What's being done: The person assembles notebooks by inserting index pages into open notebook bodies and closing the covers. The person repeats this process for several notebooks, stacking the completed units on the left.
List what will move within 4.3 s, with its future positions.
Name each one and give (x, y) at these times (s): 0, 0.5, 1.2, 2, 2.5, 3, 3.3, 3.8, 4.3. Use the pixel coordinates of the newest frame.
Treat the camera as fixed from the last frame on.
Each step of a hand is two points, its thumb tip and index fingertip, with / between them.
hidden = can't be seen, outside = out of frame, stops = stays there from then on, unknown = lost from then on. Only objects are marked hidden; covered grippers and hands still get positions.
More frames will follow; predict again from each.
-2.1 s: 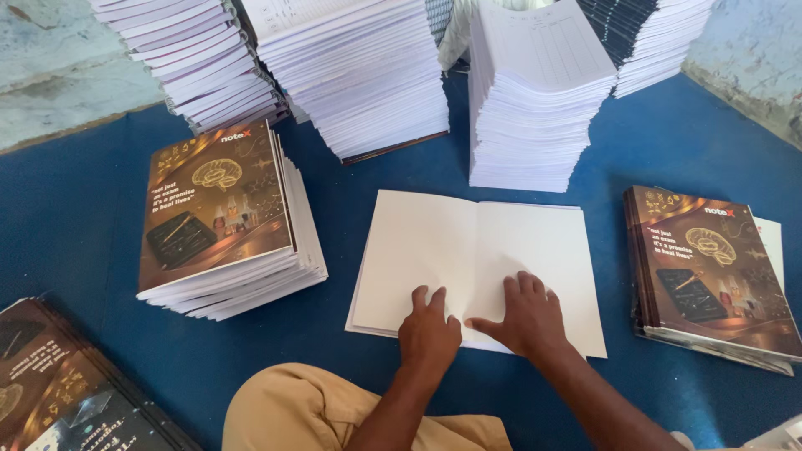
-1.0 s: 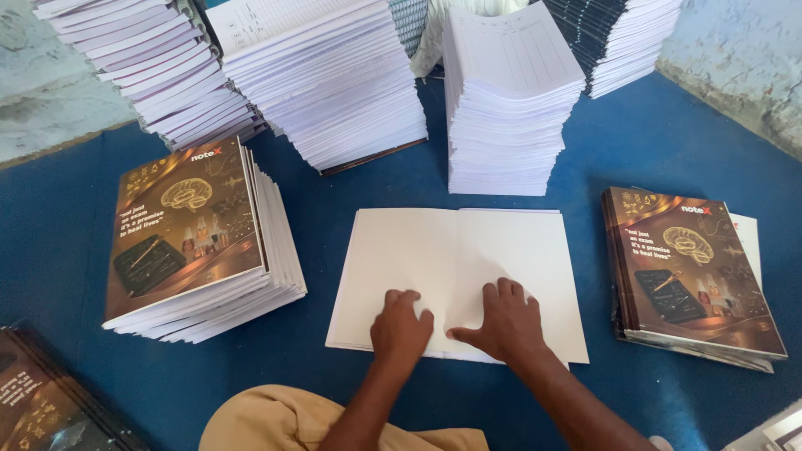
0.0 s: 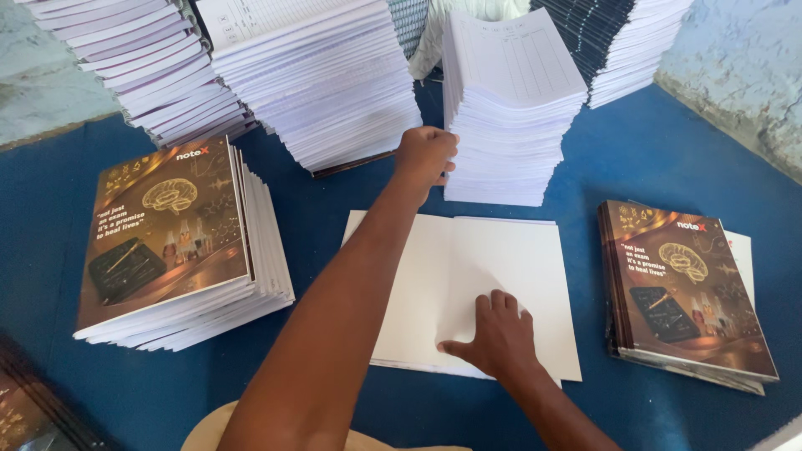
bundle of white index pages: (515, 56) (515, 56) (510, 62) (511, 59) (513, 66) (500, 88) (499, 90) (503, 88) (499, 131)
left hand: (457, 139)/(456, 144) (462, 114)/(453, 103) (466, 93)/(454, 94) (487, 77)/(476, 88) (471, 68)/(461, 80) (450, 116)/(455, 127) (464, 107)/(456, 125) (459, 127)/(460, 120) (446, 188)/(453, 179)

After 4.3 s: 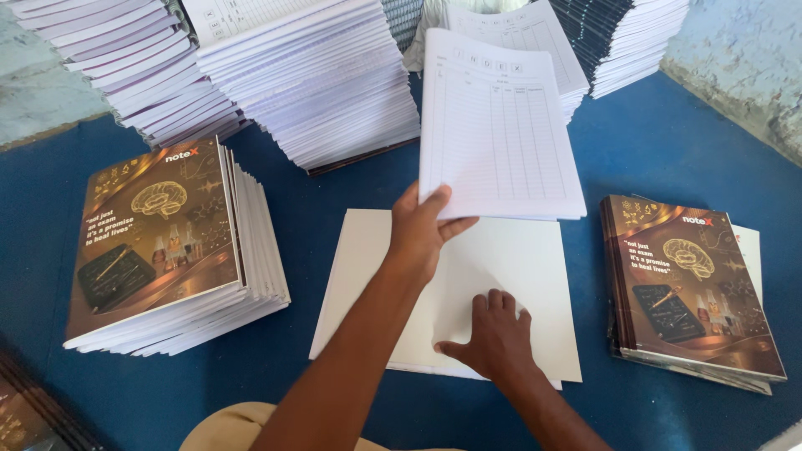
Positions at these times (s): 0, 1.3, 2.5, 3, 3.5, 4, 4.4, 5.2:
brown noteX notebook cover with white inside: (449, 291) (403, 293) (403, 293) (431, 293) (434, 292) (435, 290) (430, 292) (412, 280)
bundle of white index pages: (497, 128) (488, 268) (518, 282) (515, 286) stops
left hand: (443, 186)/(451, 176) (437, 322)/(443, 306) (449, 324)/(444, 313) (374, 312)/(347, 294) (373, 302)/(336, 301) (361, 295)/(328, 289) (354, 285)/(323, 273) (398, 269)/(414, 266)
right hand: (439, 352)/(481, 306) (577, 242)/(528, 265) (539, 292)/(545, 281) (535, 298)/(545, 286) (534, 300)/(546, 287) (535, 301)/(544, 289) stops

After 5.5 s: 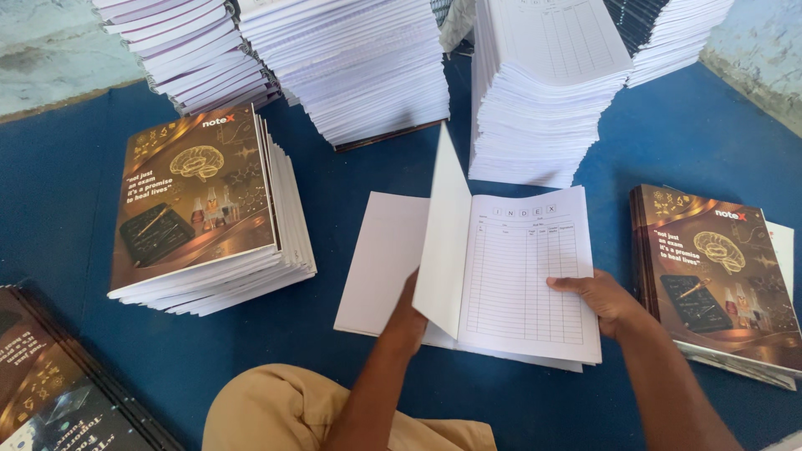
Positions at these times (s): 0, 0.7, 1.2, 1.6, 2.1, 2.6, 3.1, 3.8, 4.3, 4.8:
brown noteX notebook cover with white inside: (446, 244) (484, 244) (499, 248) (521, 257) (528, 269) (527, 271) (525, 276) (526, 276) (523, 278) (518, 279)
bundle of white index pages: (529, 273) (534, 273) (553, 273) (582, 263) hidden hidden hidden hidden hidden hidden
left hand: (445, 262)/(454, 259) (442, 261)/(461, 263) (458, 278)/(469, 274) (457, 297)/(471, 274) (466, 303)/(476, 281) (469, 303)/(477, 280) (472, 306)/(478, 281) (465, 280)/(457, 258) (475, 277)/(486, 287) (478, 282)/(484, 287)
right hand: (548, 281)/(554, 274) (542, 284)/(546, 276) (545, 286)/(550, 281) (549, 279)/(546, 282) (545, 284)/(540, 283) (564, 270)/(552, 277) (558, 275)/(566, 285) (559, 283)/(586, 268) (554, 286)/(579, 272) (557, 287)/(578, 270)

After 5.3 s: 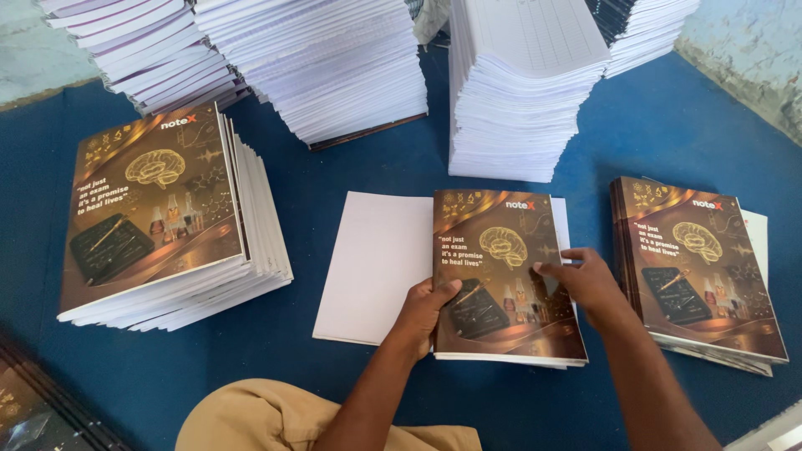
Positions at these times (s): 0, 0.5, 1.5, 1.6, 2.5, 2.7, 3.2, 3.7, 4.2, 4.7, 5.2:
brown noteX notebook cover with white inside: (504, 274) (505, 264) (491, 261) (487, 258) (380, 177) (327, 158) (205, 145) (131, 174) (137, 191) (150, 202) (157, 209)
left hand: (457, 282)/(466, 283) (455, 277)/(463, 276) (450, 288)/(450, 269) (445, 287)/(445, 267) (328, 218)/(325, 198) (272, 204)/(270, 188) (150, 197)/(153, 175) (74, 221)/(74, 204) (80, 229)/(77, 213) (109, 236)/(90, 229) (114, 249)/(93, 255)
right hand: (537, 270)/(563, 261) (539, 249)/(543, 255) (550, 240)/(538, 257) (567, 232)/(528, 255) (542, 250)/(519, 274) (542, 252)/(521, 273) (539, 253)/(520, 275) stops

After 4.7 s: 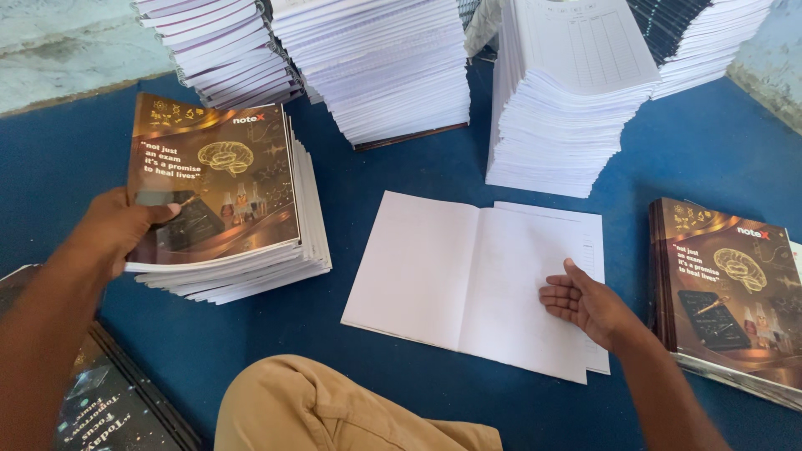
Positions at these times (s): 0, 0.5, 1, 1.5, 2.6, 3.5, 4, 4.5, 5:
left hand: (178, 209)/(161, 202) (180, 221)/(160, 226) (180, 209)/(138, 195) (267, 170)/(238, 127) (438, 276)/(428, 251) (451, 286)/(442, 258) (452, 286)/(442, 257) (452, 285)/(440, 256) (453, 301)/(443, 264)
right hand: (570, 261)/(551, 282) (570, 261)/(551, 283) (571, 260)/(551, 282) (570, 257)/(551, 278) (571, 257)/(554, 280) (563, 262)/(558, 273) (631, 270)/(648, 257) (659, 290)/(699, 267) (648, 286)/(676, 293)

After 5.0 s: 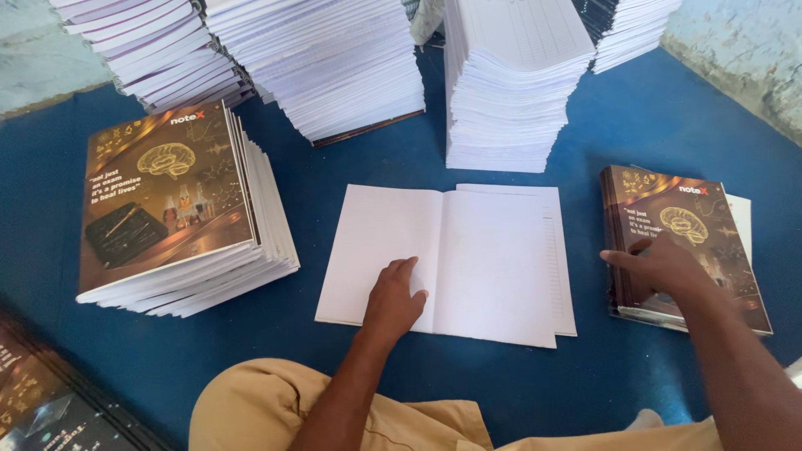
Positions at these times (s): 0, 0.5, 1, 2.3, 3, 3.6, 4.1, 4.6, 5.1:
brown noteX notebook cover with white inside: (687, 248) (675, 245) (660, 246) (541, 263) (528, 261) (520, 255) (528, 258) (531, 256) (531, 238)
left hand: (423, 293)/(411, 258) (423, 296)/(413, 262) (424, 296)/(414, 261) (466, 300)/(468, 288) (479, 307)/(488, 295) (462, 303)/(467, 288) (459, 302)/(458, 268) (472, 308)/(460, 270) (483, 313)/(458, 269)
right hand: (606, 259)/(633, 263) (612, 262)/(628, 267) (597, 247)/(623, 266) (486, 268)/(496, 270) (466, 265)/(485, 274) (515, 255)/(532, 249) (560, 257)/(580, 275) (566, 246)/(587, 250) (585, 221)/(588, 213)

